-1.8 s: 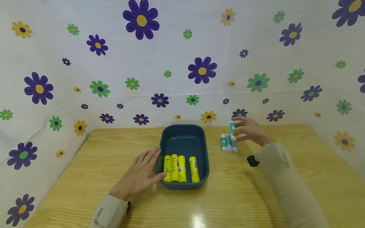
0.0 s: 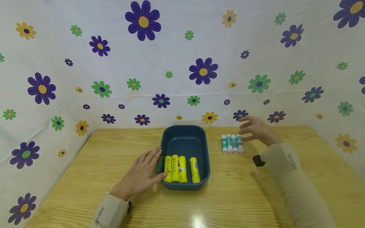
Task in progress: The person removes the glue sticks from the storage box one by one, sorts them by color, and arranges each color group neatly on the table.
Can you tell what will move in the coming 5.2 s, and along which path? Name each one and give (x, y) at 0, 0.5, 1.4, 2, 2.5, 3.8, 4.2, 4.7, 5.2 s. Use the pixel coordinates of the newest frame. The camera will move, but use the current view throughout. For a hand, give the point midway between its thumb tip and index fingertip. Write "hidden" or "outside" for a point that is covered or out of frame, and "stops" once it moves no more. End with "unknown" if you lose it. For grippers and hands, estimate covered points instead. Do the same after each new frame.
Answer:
yellow glue stick: (182, 169) (182, 169) (182, 169) (182, 169) (182, 169) (186, 160) (190, 155) (204, 151) (216, 154)
right hand: (238, 126) (221, 122) (193, 137) (185, 149) (184, 155) (183, 151) (188, 145) (200, 141) (211, 144)

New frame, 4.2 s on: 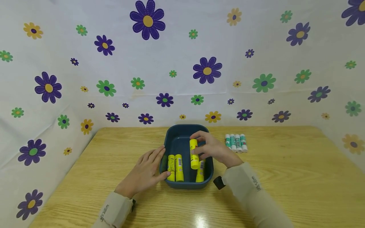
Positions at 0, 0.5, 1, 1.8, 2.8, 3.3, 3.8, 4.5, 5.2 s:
yellow glue stick: (194, 154) (207, 150) (220, 153) (235, 166) stops
right hand: (192, 144) (204, 140) (215, 143) (229, 156) (229, 160) (230, 160) (229, 148) (198, 143) (186, 157)

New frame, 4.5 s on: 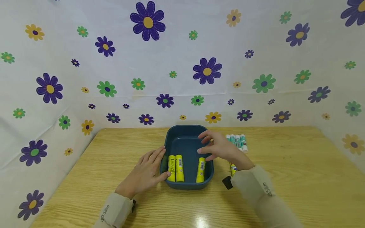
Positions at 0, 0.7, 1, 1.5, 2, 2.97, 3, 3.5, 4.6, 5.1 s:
yellow glue stick: (201, 170) (201, 170) (192, 171) (186, 169) (186, 170) (196, 154) (196, 153) (211, 152) (234, 158) (246, 165)
right hand: (199, 143) (186, 158) (186, 155) (186, 156) (183, 161) (194, 145) (195, 144) (208, 141) (230, 148) (240, 155)

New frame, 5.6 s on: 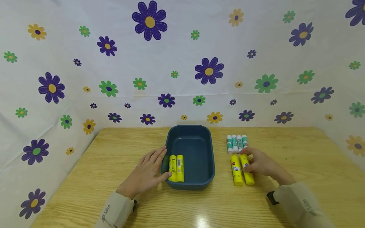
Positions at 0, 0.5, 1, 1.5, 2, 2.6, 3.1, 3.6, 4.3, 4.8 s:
yellow glue stick: (180, 168) (180, 168) (180, 168) (180, 168) (180, 168) (180, 168) (180, 168) (179, 170) (180, 165) (190, 154)
right hand: (240, 160) (241, 159) (233, 140) (204, 137) (191, 148) (184, 157) (180, 161) (177, 165) (179, 159) (189, 146)

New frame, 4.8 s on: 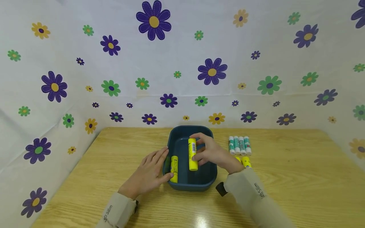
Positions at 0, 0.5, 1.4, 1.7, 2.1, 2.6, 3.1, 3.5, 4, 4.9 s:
yellow glue stick: (193, 155) (207, 150) (235, 151) (242, 153) (252, 156) (259, 164) (259, 171) stops
right hand: (191, 147) (204, 141) (232, 142) (238, 144) (248, 148) (256, 155) (254, 162) (254, 160) (247, 141) (204, 143)

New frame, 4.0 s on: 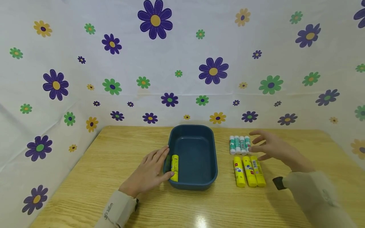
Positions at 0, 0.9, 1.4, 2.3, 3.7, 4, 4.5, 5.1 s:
yellow glue stick: (175, 168) (175, 168) (175, 168) (175, 168) (174, 167) (174, 166) (186, 161) (199, 151)
right hand: (248, 141) (205, 142) (192, 150) (178, 161) (174, 160) (174, 160) (186, 154) (199, 143)

